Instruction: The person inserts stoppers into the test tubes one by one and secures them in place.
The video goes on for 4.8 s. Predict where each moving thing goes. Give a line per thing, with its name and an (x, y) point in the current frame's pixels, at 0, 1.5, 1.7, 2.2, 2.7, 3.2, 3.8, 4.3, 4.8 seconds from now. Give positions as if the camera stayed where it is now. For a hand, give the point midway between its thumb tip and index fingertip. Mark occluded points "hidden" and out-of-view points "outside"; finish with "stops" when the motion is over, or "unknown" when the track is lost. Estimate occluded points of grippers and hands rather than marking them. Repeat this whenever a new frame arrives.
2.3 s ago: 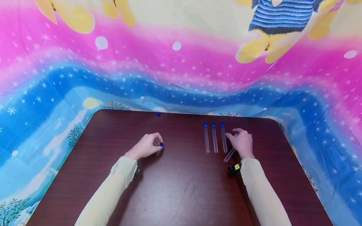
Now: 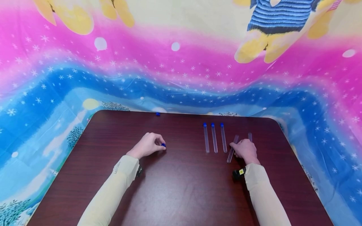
clear test tube: (232, 149) (233, 129) (231, 128) (224, 129) (216, 129) (207, 129) (198, 132) (192, 132) (190, 131)
small blue stopper: (163, 145) (166, 138) (167, 138) (170, 134) (172, 130) (175, 126) (177, 125) (179, 124) (181, 124)
left hand: (167, 148) (170, 139) (171, 139) (173, 135) (176, 130) (179, 127) (180, 125) (182, 124) (183, 124)
right hand: (236, 149) (236, 132) (234, 131) (226, 131) (218, 133) (209, 132) (200, 136) (196, 137) (194, 136)

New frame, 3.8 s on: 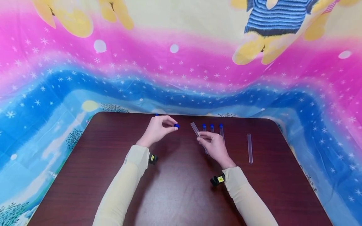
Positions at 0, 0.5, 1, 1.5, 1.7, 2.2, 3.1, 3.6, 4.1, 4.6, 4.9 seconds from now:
clear test tube: (197, 132) (191, 133) (189, 132) (190, 132) (190, 133) (190, 132) (191, 131) (191, 132) (190, 133) (190, 133) (195, 130)
small blue stopper: (176, 126) (178, 125) (180, 125) (181, 125) (182, 126) (181, 126) (185, 125) (184, 127) (183, 128) (183, 128) (188, 124)
right hand: (199, 137) (195, 138) (193, 137) (193, 136) (193, 136) (193, 135) (193, 134) (193, 135) (192, 135) (192, 136) (197, 132)

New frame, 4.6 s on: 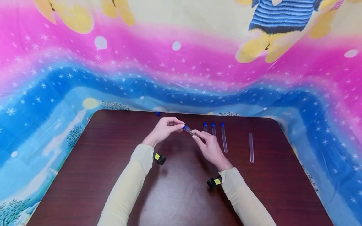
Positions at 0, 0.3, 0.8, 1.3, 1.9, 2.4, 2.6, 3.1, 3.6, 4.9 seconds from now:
clear test tube: (192, 132) (196, 129) (210, 126) (218, 127) (223, 129) (228, 128) (231, 128) (235, 136) (235, 140) (234, 142)
small blue stopper: (185, 127) (189, 123) (204, 119) (212, 120) (219, 121) (225, 118) (228, 119) (232, 122) (233, 126) (231, 127)
small blue stopper: (158, 114) (158, 114) hidden hidden hidden hidden hidden (156, 123) (158, 122) (166, 121)
left hand: (185, 125) (184, 122) (170, 115) (164, 115) (161, 116) (160, 122) (160, 120) (157, 122) (162, 123) (169, 122)
right hand: (193, 135) (198, 131) (213, 128) (221, 128) (226, 130) (230, 129) (233, 129) (235, 132) (236, 135) (240, 134)

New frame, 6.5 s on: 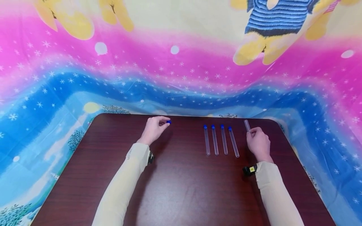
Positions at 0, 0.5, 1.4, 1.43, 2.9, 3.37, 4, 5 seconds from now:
clear test tube: (249, 130) (233, 125) (204, 126) (203, 126) (197, 129) stops
small blue stopper: (169, 122) (169, 121) (178, 119) (178, 119) (187, 124) (188, 125) (189, 127) (192, 127)
left hand: (172, 121) (171, 120) (180, 119) (181, 119) (188, 124) (188, 125) (189, 125) (193, 127)
right hand: (253, 132) (237, 127) (207, 128) (207, 128) (200, 130) stops

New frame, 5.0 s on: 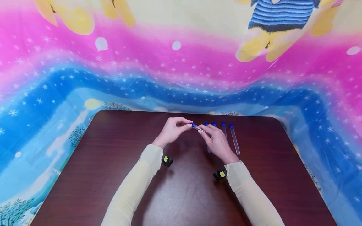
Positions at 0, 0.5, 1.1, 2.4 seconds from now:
clear test tube: (200, 129) (200, 129) (207, 123) (245, 127)
small blue stopper: (193, 125) (194, 126) (201, 118) (242, 118)
left hand: (194, 124) (195, 125) (194, 121) (183, 117)
right hand: (200, 130) (200, 131) (208, 124) (246, 126)

